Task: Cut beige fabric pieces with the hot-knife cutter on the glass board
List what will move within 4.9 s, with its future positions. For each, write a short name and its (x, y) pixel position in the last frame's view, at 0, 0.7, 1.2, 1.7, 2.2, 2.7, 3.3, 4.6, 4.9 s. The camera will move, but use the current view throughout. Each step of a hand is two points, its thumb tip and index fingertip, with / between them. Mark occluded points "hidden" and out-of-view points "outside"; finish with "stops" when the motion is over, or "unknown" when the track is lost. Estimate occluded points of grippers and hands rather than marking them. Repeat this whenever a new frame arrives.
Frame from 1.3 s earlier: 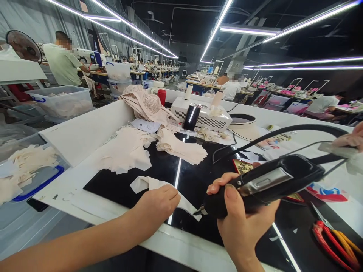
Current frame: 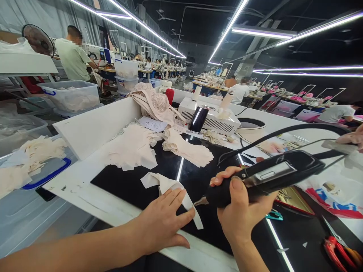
black hot-knife cutter: (261, 177) (251, 168) (246, 167) (249, 166) (246, 164) (237, 160) (257, 166) (265, 188) (263, 188)
left hand: (189, 253)/(193, 210) (192, 253)/(194, 212) (191, 249)/(192, 211) (189, 247)/(192, 210) (187, 246)/(192, 210) (190, 248)/(193, 209) (165, 195)/(169, 199) (184, 213)/(183, 218) (185, 214)/(185, 218)
right hand: (230, 173)/(256, 160) (225, 164)/(247, 157) (219, 162)/(244, 153) (225, 160)/(248, 152) (220, 160)/(245, 150) (214, 157)/(232, 153) (232, 163)/(245, 161) (229, 185)/(254, 168) (228, 185)/(254, 168)

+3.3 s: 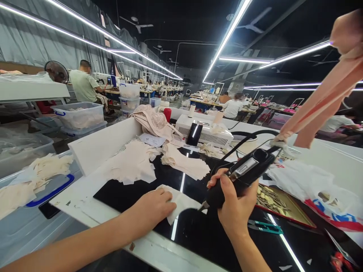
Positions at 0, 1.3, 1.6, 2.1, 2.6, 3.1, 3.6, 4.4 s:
black hot-knife cutter: (240, 175) (244, 194) (244, 194) (245, 195) (247, 201) (246, 198) (238, 190) (234, 184)
beige fabric piece: (176, 202) (175, 205) (175, 204) (176, 207) (171, 217) stops
left hand: (165, 209)/(169, 213) (182, 226)/(182, 232) (184, 228)/(184, 232) (179, 226)/(184, 224) (179, 247)/(185, 234) (177, 251)/(185, 233) (178, 256)/(185, 235) (178, 260)/(184, 235)
right hand: (219, 173)/(232, 172) (216, 192)/(237, 177) (216, 192)/(237, 177) (216, 192)/(237, 176) (221, 201)/(238, 181) (220, 196)/(238, 175) (214, 188)/(232, 172) (209, 182)/(227, 167)

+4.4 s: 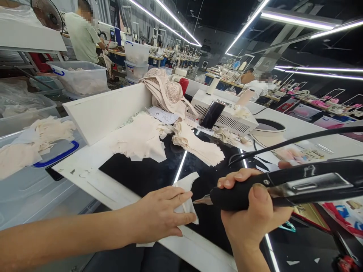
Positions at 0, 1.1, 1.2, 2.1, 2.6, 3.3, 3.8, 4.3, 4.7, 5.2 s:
black hot-knife cutter: (292, 187) (294, 190) (298, 193) (319, 194) (329, 197) (304, 184) (290, 177) (288, 176) (286, 176) (275, 165)
beige fabric piece: (180, 198) (182, 206) (183, 206) (172, 215) stops
left hand: (183, 236)/(191, 216) (185, 250)/(197, 219) (188, 240)/(192, 216) (180, 207)/(183, 205) (176, 209)/(186, 206) (175, 208)/(187, 207) (177, 213)/(188, 205) (176, 201)/(179, 194) (172, 197)/(178, 193) (171, 199)/(181, 196)
right hand: (248, 178)/(278, 163) (250, 182)/(278, 165) (250, 183)/(278, 167) (249, 185)/(270, 170) (248, 187)/(269, 175) (237, 175)/(257, 171) (232, 169)/(250, 169) (230, 169)/(251, 167) (232, 169)/(254, 160) (230, 163)/(253, 158)

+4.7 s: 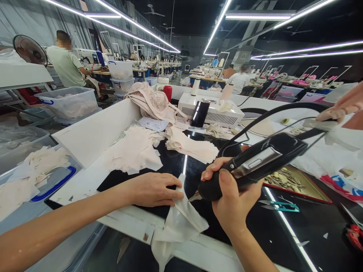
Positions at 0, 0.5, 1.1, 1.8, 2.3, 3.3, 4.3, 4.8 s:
black hot-knife cutter: (252, 165) (244, 157) (235, 152) (261, 147) (323, 165) stops
beige fabric piece: (179, 221) (178, 221) (178, 220) (178, 222) (184, 215) (191, 143) (190, 141) (191, 144)
left hand: (175, 205)/(180, 199) (174, 207)/(184, 201) (175, 207)/(184, 201) (185, 201)/(189, 196) (186, 197)/(188, 202) (185, 134)/(175, 133) (168, 129)/(177, 132) (182, 142)/(184, 138)
right hand: (218, 166)/(236, 153) (215, 160)/(235, 151) (208, 154)/(226, 147) (226, 152)/(245, 144) (236, 192)/(237, 181) (204, 153)/(197, 156) (210, 150)/(197, 140) (196, 148)/(191, 146)

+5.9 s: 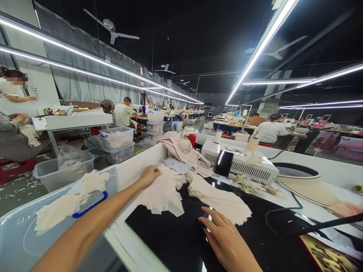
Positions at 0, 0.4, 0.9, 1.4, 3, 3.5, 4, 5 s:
black hot-knife cutter: outside outside outside outside outside outside (295, 216) (272, 206)
beige fabric piece: (160, 190) (160, 190) (159, 192) (185, 234) outside outside outside outside
left hand: (163, 172)/(160, 170) (164, 178)/(162, 175) (164, 172)/(162, 172) (186, 206)/(179, 207) outside outside outside outside
right hand: (210, 226)/(198, 220) (205, 233)/(192, 228) (201, 242)/(189, 237) (205, 221)/(190, 221) unknown

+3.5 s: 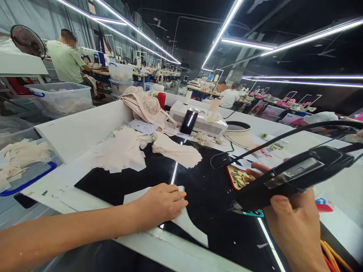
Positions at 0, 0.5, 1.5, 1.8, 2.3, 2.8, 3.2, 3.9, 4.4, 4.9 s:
black hot-knife cutter: (292, 178) (238, 156) (226, 152) (224, 153) (224, 152) (224, 153) (226, 152) (224, 153) (222, 153) (220, 154)
left hand: (181, 208)/(184, 205) (185, 211)/(184, 203) (185, 211)/(184, 203) (184, 211)/(184, 202) (182, 211)/(181, 201) (181, 212)/(181, 200) (180, 213)/(180, 198) stops
right hand: (270, 186)/(271, 165) (213, 155)/(229, 145) (205, 152)/(213, 145) (203, 153)/(212, 146) (203, 153)/(212, 147) (203, 153)/(212, 147) (206, 152)/(216, 144) (203, 153)/(212, 146) (201, 154)/(210, 146) (198, 154)/(207, 147)

